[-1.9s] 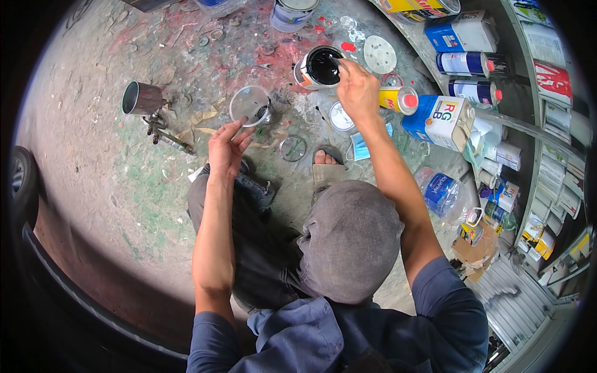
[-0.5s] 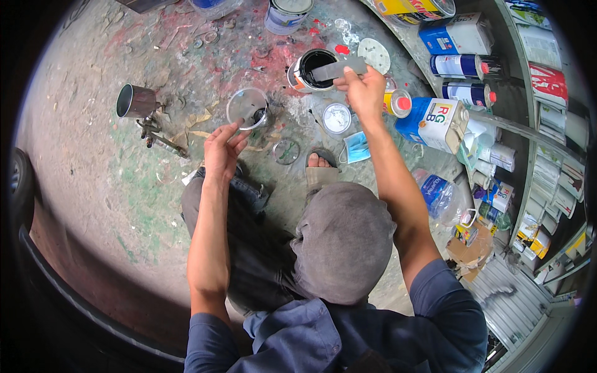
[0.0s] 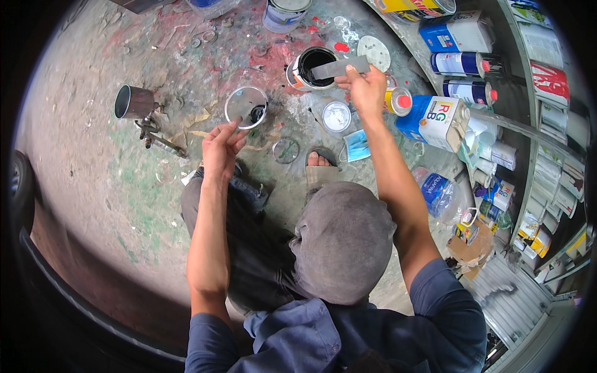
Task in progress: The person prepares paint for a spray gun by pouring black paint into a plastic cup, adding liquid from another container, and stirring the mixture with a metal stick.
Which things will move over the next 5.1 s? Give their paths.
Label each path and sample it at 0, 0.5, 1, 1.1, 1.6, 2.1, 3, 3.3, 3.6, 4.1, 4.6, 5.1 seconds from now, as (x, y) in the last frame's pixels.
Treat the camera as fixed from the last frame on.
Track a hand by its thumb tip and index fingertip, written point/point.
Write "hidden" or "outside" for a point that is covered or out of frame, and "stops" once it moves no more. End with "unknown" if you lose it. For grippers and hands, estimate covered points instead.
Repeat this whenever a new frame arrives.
clear plastic cup: (246, 107) (245, 106) (248, 107) (250, 107) (249, 109) (256, 91) (273, 43) (279, 34) (280, 43) (317, 50) (255, 65) (235, 84)
flat metal stirring stick: (339, 68) (334, 68) (337, 68) (338, 67) (340, 68) (371, 78) (395, 78) (390, 77) (380, 80) (392, 67) (269, 31) (235, 49)
left hand: (232, 123)/(234, 125) (230, 123)/(231, 125) (233, 123)/(233, 126) (234, 123)/(235, 125) (234, 123)/(233, 127) (244, 106)/(243, 108) (290, 69)/(288, 69) (297, 68)/(293, 69) (297, 71)/(292, 72) (311, 65)/(305, 68) (241, 86)/(241, 90) (223, 105)/(227, 107)
right hand: (349, 64)/(346, 64) (341, 66)/(342, 69) (341, 69)/(344, 68) (343, 67)/(344, 69) (343, 69)/(344, 70) (394, 84)/(392, 80) (426, 92)/(423, 87) (418, 92)/(414, 88) (400, 90)/(397, 87) (425, 80)/(422, 71) (348, 94)/(368, 71) (300, 89)/(332, 61)

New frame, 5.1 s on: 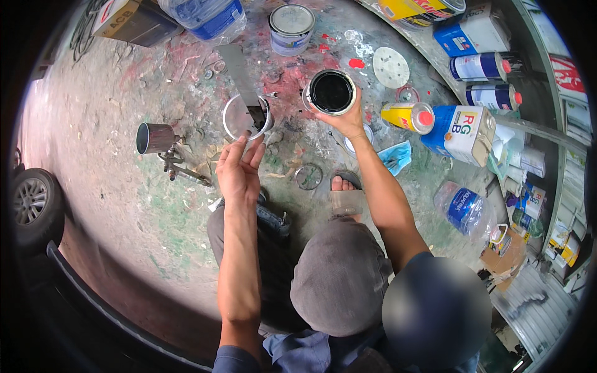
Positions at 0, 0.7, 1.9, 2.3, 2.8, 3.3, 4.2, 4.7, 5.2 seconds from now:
clear plastic cup: (247, 117) (286, 105) (293, 107) (296, 108) (298, 108) (298, 109) (296, 104) (289, 86) (291, 90)
flat metal stirring stick: (243, 82) (297, 68) (307, 69) (307, 69) (312, 69) (318, 68) (306, 68) (300, 39) (305, 46)
white and orange can of black paint: (329, 93) (329, 94) hidden (340, 98) (341, 98) (339, 101) (349, 94) (357, 86) (352, 87)
left hand: (238, 140)/(242, 141) (284, 122)/(285, 126) (294, 127)/(295, 131) (296, 128)/(295, 131) (299, 128)/(300, 131) (302, 129)/(303, 131) (296, 125)/(297, 128) (287, 112)/(288, 116) (292, 115)/(296, 119)
right hand: (316, 114)/(346, 81) (329, 116)/(354, 69) unknown

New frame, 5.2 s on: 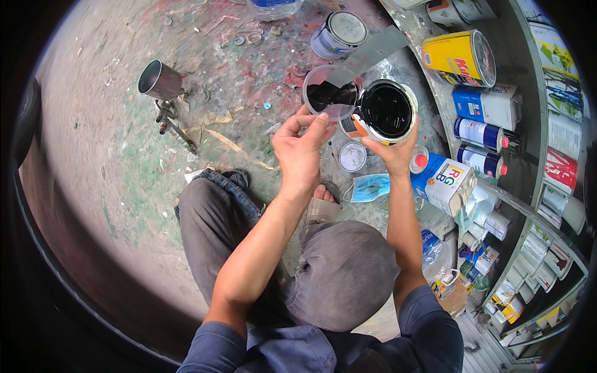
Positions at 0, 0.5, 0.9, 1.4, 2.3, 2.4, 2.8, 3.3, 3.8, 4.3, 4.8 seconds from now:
clear plastic cup: (330, 92) (325, 90) (325, 103) (332, 107) (338, 96) (343, 94) (366, 82) (250, 106) (243, 109) stops
flat metal stirring stick: (362, 60) (362, 47) (362, 70) (365, 58) (380, 62) (386, 57) (410, 41) (255, 65) (236, 74) (239, 75) (240, 77)
white and orange can of black paint: (381, 113) (383, 116) (396, 114) (395, 117) (404, 114) (406, 112) (409, 104) (383, 89) (358, 90) (350, 86) (350, 86)
white paint can lid: (353, 157) (353, 157) (353, 157) (353, 157) (353, 157) (353, 157) (353, 157) (353, 157) (353, 157) (350, 156) (386, 106)
left hand: (322, 115)/(322, 121) (313, 117)/(314, 123) (318, 126)/(319, 130) (329, 135)/(332, 145) (330, 120)/(332, 128) (338, 118)/(339, 126) (357, 112)/(358, 121) (235, 133)/(238, 135) (227, 129)/(232, 128) stops
right hand: (364, 140)/(402, 100) (366, 142)/(403, 105) (375, 144)/(421, 106) (364, 143)/(416, 108) (398, 145)/(423, 102) (400, 144)/(427, 99) (392, 130)/(430, 95) (371, 99)/(407, 85) (348, 113)/(387, 101) (343, 169)/(365, 148) (370, 120)/(400, 99)

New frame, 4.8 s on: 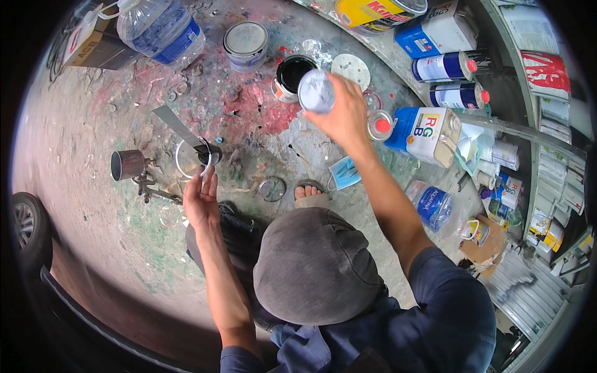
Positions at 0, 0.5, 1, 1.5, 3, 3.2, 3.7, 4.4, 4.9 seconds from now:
clear plastic cup: (198, 157) (195, 155) (195, 156) (196, 153) (212, 132) (209, 136) (133, 154) (103, 181) (134, 176)
flat metal stirring stick: (183, 131) (178, 129) (178, 130) (182, 128) (209, 103) (207, 107) (105, 127) (69, 158) (101, 146)
white and orange can of black paint: (292, 79) (292, 79) (291, 84) (293, 78) outside stops
white paint can lid: (316, 91) (301, 72) (296, 74) (297, 72) outside stops
left hand: (193, 177)/(200, 171) (191, 176)/(197, 170) (193, 176)/(197, 173) (195, 174)/(197, 172) (213, 151)/(214, 154) (209, 154)/(209, 158) (127, 185)/(130, 180) (98, 218)/(104, 211) (127, 208)/(131, 204)
right hand: (309, 111)/(329, 77) (303, 93)/(311, 61) (296, 93)/(309, 65) (294, 96)/(315, 48) (251, 54)/(259, 28) (244, 56)/(256, 30) (244, 51)/(255, 21) (240, 51)/(248, 18) (243, 50)/(244, 19)

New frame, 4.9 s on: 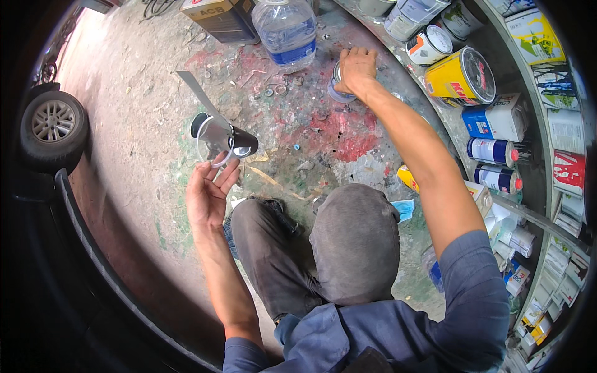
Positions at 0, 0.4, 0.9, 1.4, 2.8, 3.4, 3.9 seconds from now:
clear plastic cup: (225, 142) (235, 145) (252, 150) (279, 153) (281, 172) (283, 164) (277, 168)
flat metal stirring stick: (205, 103) (221, 108) (245, 118) (295, 119) (290, 170) (291, 157) (284, 167)
grey can lid with black underside: (341, 72) (346, 67) (371, 149) (361, 176) hidden hidden hidden
left hand: (205, 164)/(211, 163) (220, 166)/(224, 165) (240, 170)/(242, 170) (264, 171)/(264, 172) (266, 177)/(266, 181) (271, 168)/(269, 170) (265, 174)/(264, 176)
right hand: (342, 82)/(351, 57) (342, 82)/(361, 55) (372, 158)/(385, 140) (371, 187)/(389, 163) (294, 172)/(292, 162) (293, 154)/(295, 140) (286, 171)/(283, 161)

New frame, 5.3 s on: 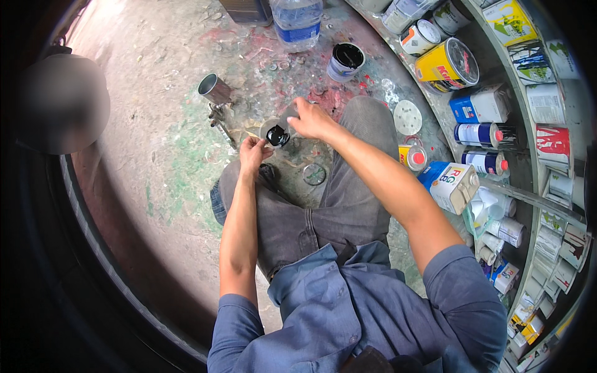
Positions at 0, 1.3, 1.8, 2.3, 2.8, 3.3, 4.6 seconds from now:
clear plastic cup: (275, 134) (267, 127) (239, 143) (234, 152) (250, 136) (262, 137) (277, 121)
flat metal stirring stick: (288, 116) (271, 111) (243, 128) (229, 128) (246, 113) (265, 113) (289, 97)
white and orange can of black paint: (420, 37) (419, 37) (416, 40) (405, 43) (329, 110) (321, 115) (327, 110)
white paint can lid: (429, 32) (426, 27) (425, 31) (414, 36) (334, 107) (325, 112) (373, 125)
left hand: (264, 139)/(262, 141) (254, 138)/(253, 139) (227, 159)/(226, 161) (224, 167)/(224, 168) (239, 150)/(239, 152) (251, 150)/(251, 151) (265, 131)/(263, 134)
right hand: (291, 118)/(297, 102) (415, 36)/(438, 22) (417, 38)/(437, 24) (413, 50)/(424, 22) (347, 120)/(336, 86) (334, 128)/(325, 94) (364, 128)/(387, 116)

